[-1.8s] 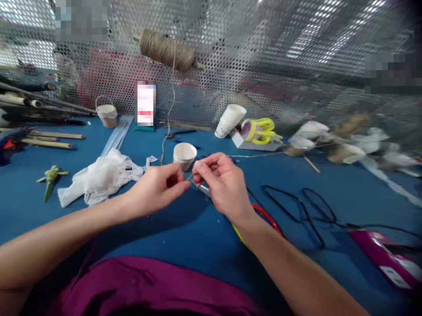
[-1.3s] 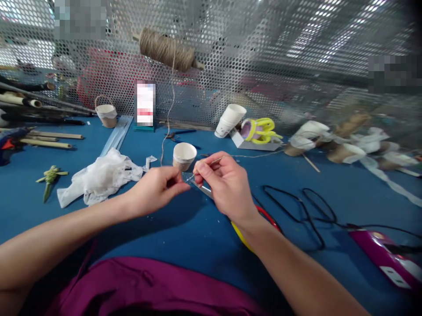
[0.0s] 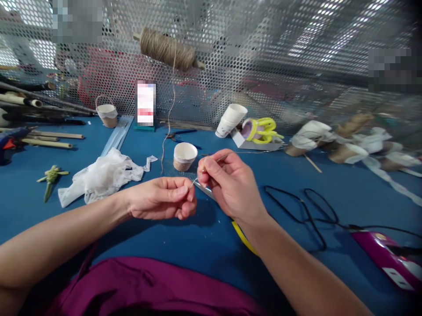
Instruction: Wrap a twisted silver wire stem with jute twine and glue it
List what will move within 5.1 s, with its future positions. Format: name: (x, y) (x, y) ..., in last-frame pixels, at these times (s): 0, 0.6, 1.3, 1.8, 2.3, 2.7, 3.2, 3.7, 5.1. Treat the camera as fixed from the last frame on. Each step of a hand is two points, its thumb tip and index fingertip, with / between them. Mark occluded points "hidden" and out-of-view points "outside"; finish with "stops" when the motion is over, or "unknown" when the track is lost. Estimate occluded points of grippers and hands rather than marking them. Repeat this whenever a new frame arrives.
twisted silver wire: (200, 176) (197, 174) (216, 161) (223, 159) (245, 172) (265, 184) (265, 178) (262, 173) (223, 154)
left hand: (192, 190)/(187, 200) (192, 184)/(185, 193) (191, 199)/(183, 201) (185, 182)/(179, 181) (187, 179)/(177, 181) (189, 183)/(178, 185) (181, 178)/(178, 183) (177, 181)/(175, 188) (182, 187)/(179, 191)
right hand: (204, 159)/(212, 165) (204, 157)/(211, 161) (196, 164)/(205, 166) (203, 155)/(207, 160) (190, 175)/(195, 176) (194, 175)/(198, 177) (193, 169)/(195, 174) (186, 174)/(191, 178) (195, 164)/(196, 172)

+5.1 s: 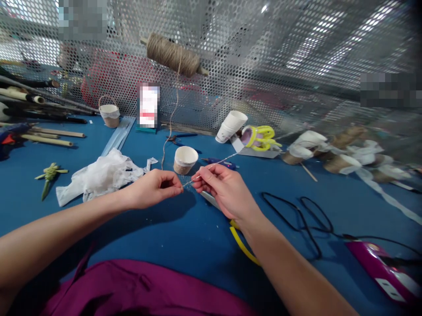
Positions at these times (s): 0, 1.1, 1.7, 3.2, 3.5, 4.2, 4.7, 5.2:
twisted silver wire: (224, 160) (228, 163) (234, 173) (235, 167) (234, 166) (218, 156) (221, 156) (219, 163)
left hand: (183, 190)/(179, 194) (186, 193)/(181, 200) (189, 183)/(187, 189) (188, 183)/(188, 193) (185, 184)/(185, 193) (191, 187)/(190, 200) (191, 191)/(188, 201) (187, 193)/(187, 201)
right hand: (196, 168)/(197, 176) (193, 175)/(193, 179) (194, 173)/(196, 178) (198, 173)/(199, 176) (198, 172)/(196, 175) (198, 174)/(198, 175) (191, 178)/(197, 179) (192, 177)/(195, 178)

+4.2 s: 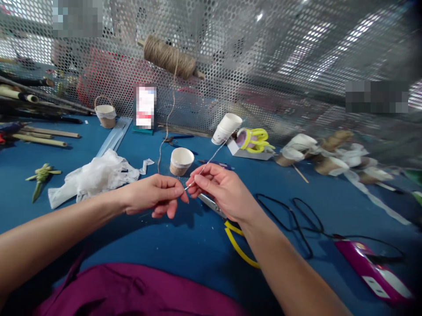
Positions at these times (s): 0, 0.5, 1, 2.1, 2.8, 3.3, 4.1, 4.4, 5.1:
twisted silver wire: (212, 157) (216, 157) (214, 165) (196, 181) (192, 183) (194, 182) (204, 165) (192, 244) (185, 237)
left hand: (186, 188)/(185, 201) (187, 192)/(183, 202) (182, 194)/(182, 202) (185, 201)/(183, 207) (183, 189)/(180, 203) (183, 200)/(175, 209) (164, 154)/(167, 150) (189, 189)/(183, 187) (191, 201)/(179, 191)
right hand: (193, 176)/(193, 176) (187, 179)/(192, 181) (187, 178)/(190, 179) (212, 158)/(212, 162) (221, 154)/(219, 158) (227, 149)/(225, 154) (250, 140)/(245, 143) (197, 178)/(194, 176) (182, 190)/(183, 193)

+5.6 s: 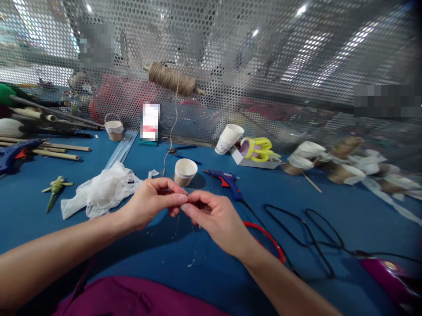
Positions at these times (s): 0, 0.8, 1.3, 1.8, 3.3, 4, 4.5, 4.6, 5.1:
twisted silver wire: (186, 248) (184, 244) (184, 242) (192, 249) (190, 237) (177, 203) (173, 199) (173, 199) (169, 196)
left hand: (189, 198)/(180, 196) (188, 195)/(180, 196) (188, 190)/(180, 194) (189, 194)/(181, 196) (182, 183)/(175, 187) (168, 168)/(167, 172) (162, 160)/(161, 163) (162, 159)/(160, 164) (156, 152)/(155, 157)
right hand: (182, 204)/(178, 209) (181, 202)/(180, 209) (181, 202)/(179, 206) (183, 205)/(185, 214) (179, 206)/(182, 212) (182, 209)/(182, 223) (182, 210)/(170, 223) (182, 210)/(177, 225) (180, 220)/(175, 234)

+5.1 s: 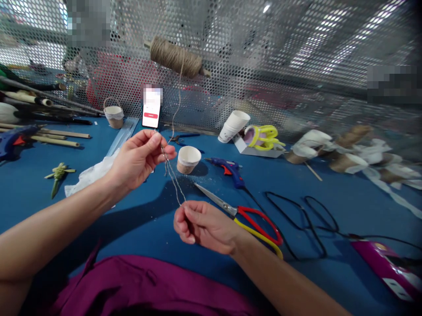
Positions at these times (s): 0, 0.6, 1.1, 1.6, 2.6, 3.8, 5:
twisted silver wire: (175, 182) (179, 182) (177, 184) (177, 183) (192, 186) (170, 147) (193, 176)
blue-handled pliers: (179, 138) (179, 138) (179, 138) (179, 138) (179, 138) hidden (229, 181)
left hand: (161, 137)/(160, 141) (165, 142)/(164, 145) (170, 141)/(165, 147) (170, 142)/(165, 148) (185, 187)/(191, 179) (177, 155)/(176, 161) (193, 182)/(194, 192)
right hand: (186, 205)/(181, 218) (189, 201)/(187, 213) (193, 205)/(182, 218) (192, 206)/(188, 220) (191, 194)/(197, 201) unknown

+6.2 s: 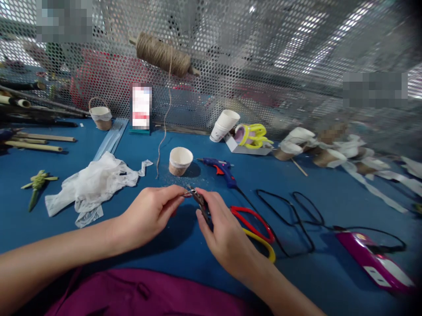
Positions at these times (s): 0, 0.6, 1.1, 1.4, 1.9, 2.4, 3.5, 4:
left hand: (181, 197)/(191, 198) (185, 199)/(187, 210) (187, 201)/(189, 212) (185, 201)/(187, 212) (185, 200)/(187, 212) (181, 200)/(186, 205) (187, 200)/(198, 207) (186, 201)/(194, 211)
right hand: (201, 212)/(192, 190) (198, 214)/(191, 191) (196, 215)/(191, 193) (197, 215)/(190, 196) (198, 215)/(190, 200) (195, 214)/(190, 196) (197, 213)/(193, 200) (197, 213)/(191, 203)

